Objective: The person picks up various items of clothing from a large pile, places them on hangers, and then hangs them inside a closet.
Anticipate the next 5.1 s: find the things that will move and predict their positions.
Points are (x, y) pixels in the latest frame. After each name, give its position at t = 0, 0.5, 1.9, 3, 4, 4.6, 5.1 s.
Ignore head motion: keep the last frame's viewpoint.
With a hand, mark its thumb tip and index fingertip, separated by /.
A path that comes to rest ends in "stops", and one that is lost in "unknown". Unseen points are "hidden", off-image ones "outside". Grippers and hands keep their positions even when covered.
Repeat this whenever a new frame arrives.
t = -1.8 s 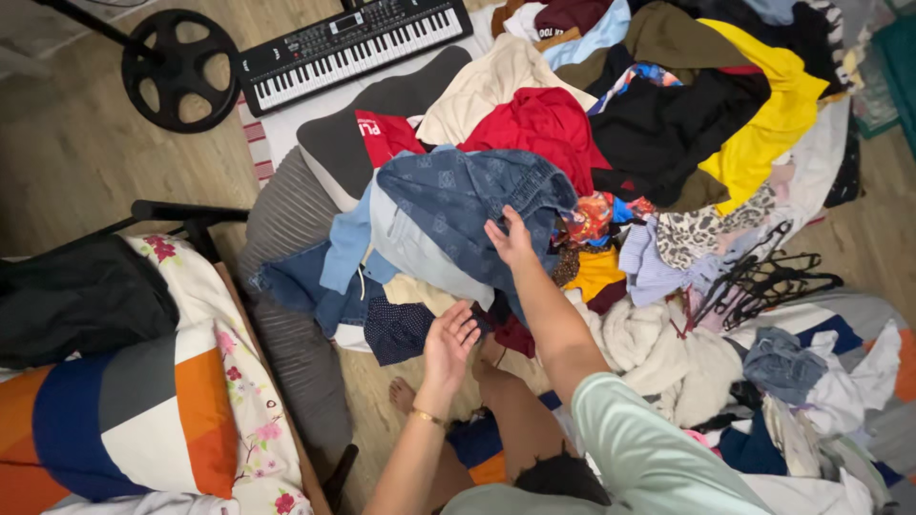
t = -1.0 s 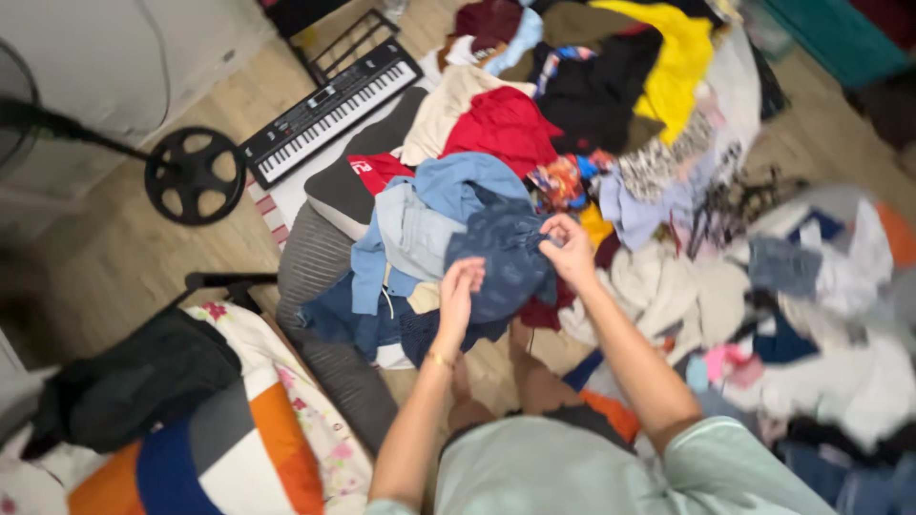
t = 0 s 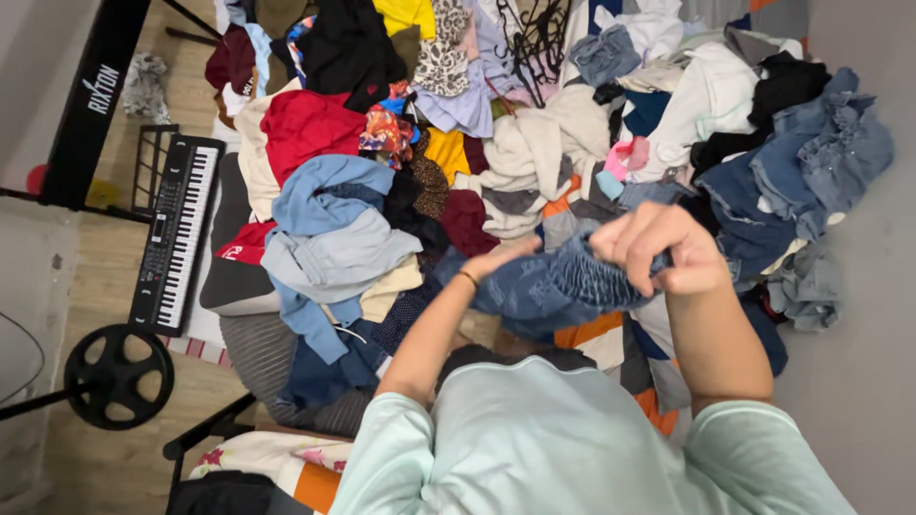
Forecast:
dark blue patterned denim shorts: (551, 283) (595, 299) (663, 229) (480, 124) (469, 128) stops
red plastic hanger: (507, 96) (507, 96) (507, 96) (507, 96) (507, 96) (496, 89) (507, 49)
left hand: (536, 244)/(543, 240) (610, 272)/(626, 268) (652, 192)/(649, 114) (481, 134)/(470, 101) (468, 122)/(462, 121) (460, 129)/(455, 129) (457, 126)/(450, 124)
right hand: (667, 288)/(659, 289) (714, 285)/(706, 287) (759, 169)/(805, 164) (527, 84)/(506, 41) (497, 105)/(509, 89) (482, 105)/(481, 112) (527, 71)/(529, 61)

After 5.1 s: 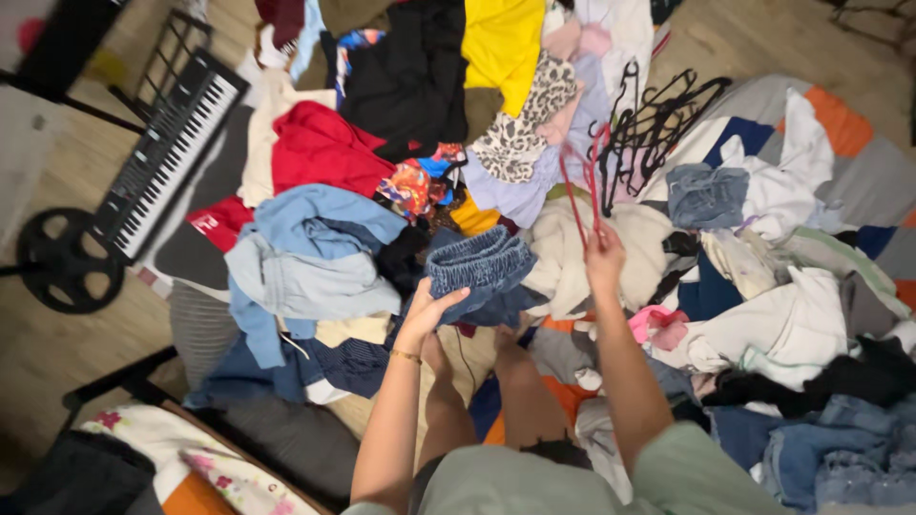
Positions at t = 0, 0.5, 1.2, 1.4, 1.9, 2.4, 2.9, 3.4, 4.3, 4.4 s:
dark blue patterned denim shorts: (482, 275) (426, 351) (464, 438) (470, 435) (439, 428) (447, 433) (609, 478) (542, 357) (706, 361) (708, 362)
red plastic hanger: (587, 186) (597, 314) outside (433, 512) (397, 422) (410, 396) (455, 372) (574, 296) (722, 274) (750, 260)
left hand: (466, 292)/(463, 275) (388, 353)/(388, 306) (426, 455)/(446, 389) (427, 444)/(445, 388) (416, 422)/(435, 384) (383, 326)/(389, 348) (441, 283)/(445, 308) (542, 216)/(555, 237) (691, 288)/(682, 285) (717, 262)/(712, 261)
right hand: (591, 231)/(601, 220) (721, 304)/(725, 306) (359, 443)/(363, 442) (355, 431)/(358, 438) (431, 483)/(444, 427) (440, 454)/(465, 412) outside/(751, 473) (595, 380)/(593, 376) (729, 388)/(798, 366) (728, 383)/(789, 371)

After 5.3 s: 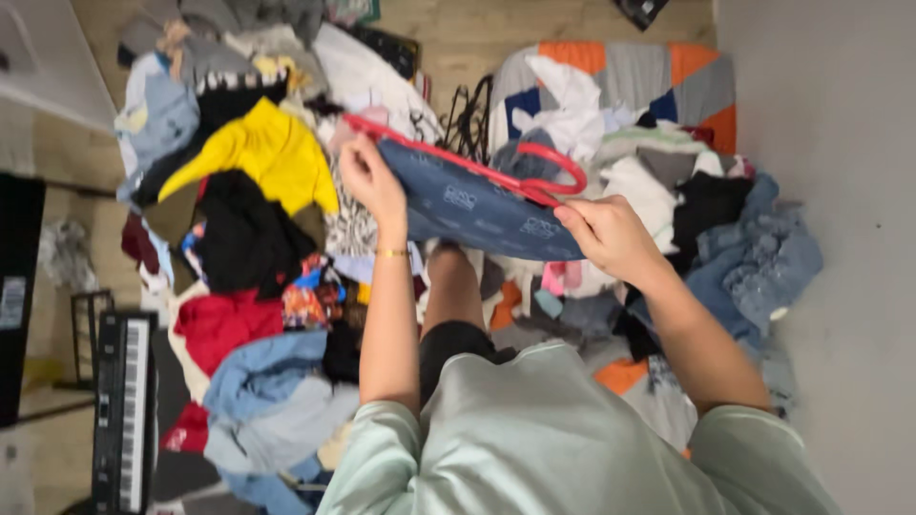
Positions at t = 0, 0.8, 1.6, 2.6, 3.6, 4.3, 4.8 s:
dark blue patterned denim shorts: (472, 205) outside outside outside outside outside outside
red plastic hanger: (479, 169) outside outside outside outside outside outside
left hand: (360, 134)/(371, 150) outside outside outside outside outside outside
right hand: (558, 215)/(563, 221) outside outside outside outside outside outside

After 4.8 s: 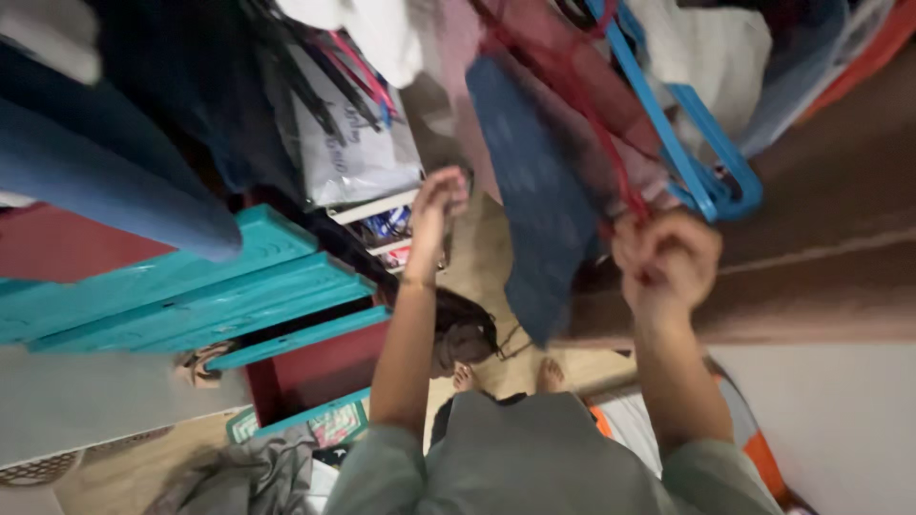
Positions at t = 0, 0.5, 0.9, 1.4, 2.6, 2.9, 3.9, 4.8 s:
dark blue patterned denim shorts: (532, 193) (440, 135) (486, 106) (486, 106) hidden hidden hidden hidden
red plastic hanger: (572, 93) (483, 19) hidden hidden hidden hidden hidden hidden
left hand: (448, 193)/(457, 176) (478, 220)/(477, 185) (489, 246)/(484, 213) (440, 454)/(424, 447) outside outside outside outside
right hand: (654, 252)/(644, 250) (500, 73)/(496, 81) (502, 118)/(506, 75) (388, 467)/(382, 475) outside outside outside outside

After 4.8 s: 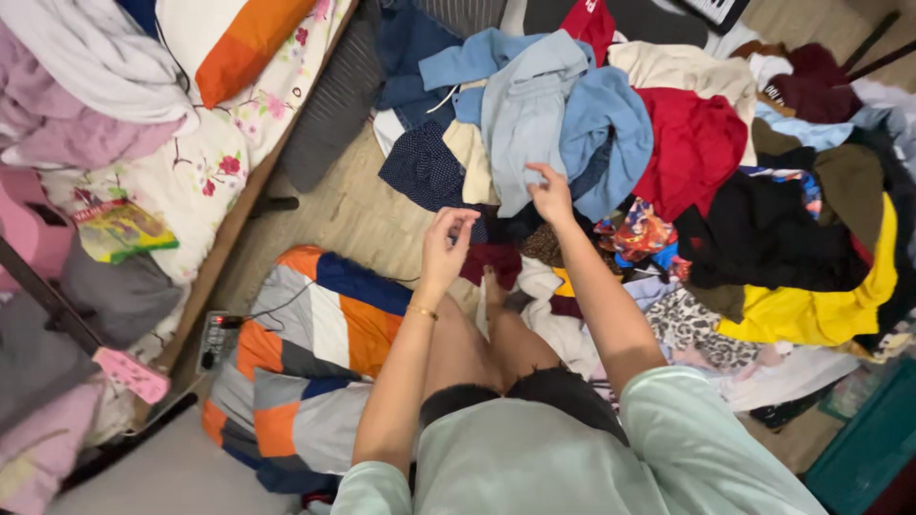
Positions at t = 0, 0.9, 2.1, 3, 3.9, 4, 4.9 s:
pale blue shorts: (524, 117) (531, 125) (558, 368) (631, 501) (605, 340) (591, 334) (585, 343)
left hand: (469, 222)/(474, 216) (417, 159)/(422, 154) outside outside (666, 400)/(674, 390) (644, 388)/(650, 381) (644, 390)/(647, 382)
right hand: (529, 187)/(529, 165) (509, 116)/(520, 112) outside outside (666, 423)/(665, 421) (643, 413)/(642, 414) (620, 445)/(617, 441)

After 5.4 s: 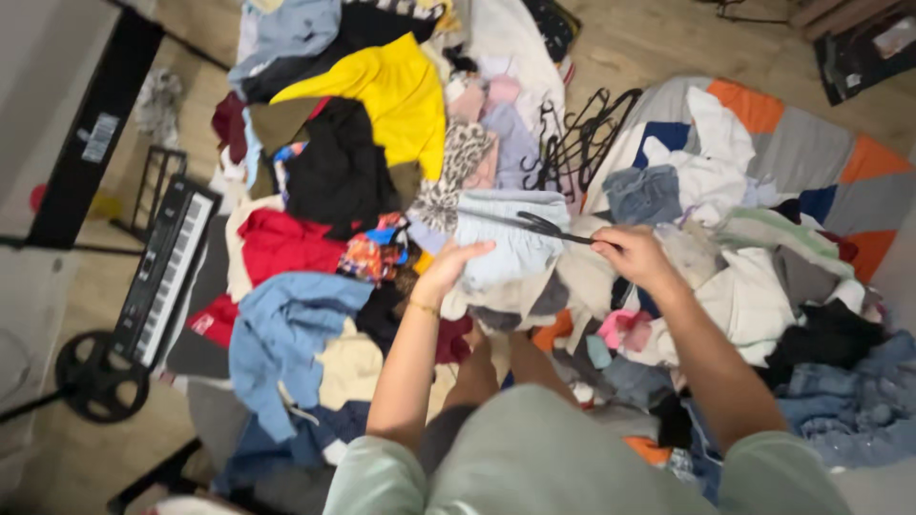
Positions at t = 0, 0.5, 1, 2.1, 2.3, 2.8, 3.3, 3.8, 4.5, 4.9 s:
pale blue shorts: (508, 240) (510, 261) (503, 266) (453, 323) (456, 329) (506, 288) (492, 278) (689, 298) (846, 70) outside
black plastic hanger: (532, 226) (480, 299) (487, 299) (468, 248) (440, 262) (512, 234) (510, 231) (865, 278) outside outside
left hand: (490, 246)/(493, 224) (487, 271)/(490, 234) (411, 223)/(430, 246) (388, 220)/(409, 227) (406, 258)/(403, 258) (424, 244)/(427, 239) (393, 195)/(388, 197) (585, 269)/(583, 233) (912, 116)/outside outside
right hand: (594, 250)/(596, 243) (537, 267)/(551, 220) (528, 280)/(551, 247) (512, 325)/(530, 287) (510, 338)/(523, 300) (591, 315)/(605, 281) (585, 304)/(624, 283) (908, 342)/outside (900, 150)/(912, 141) outside

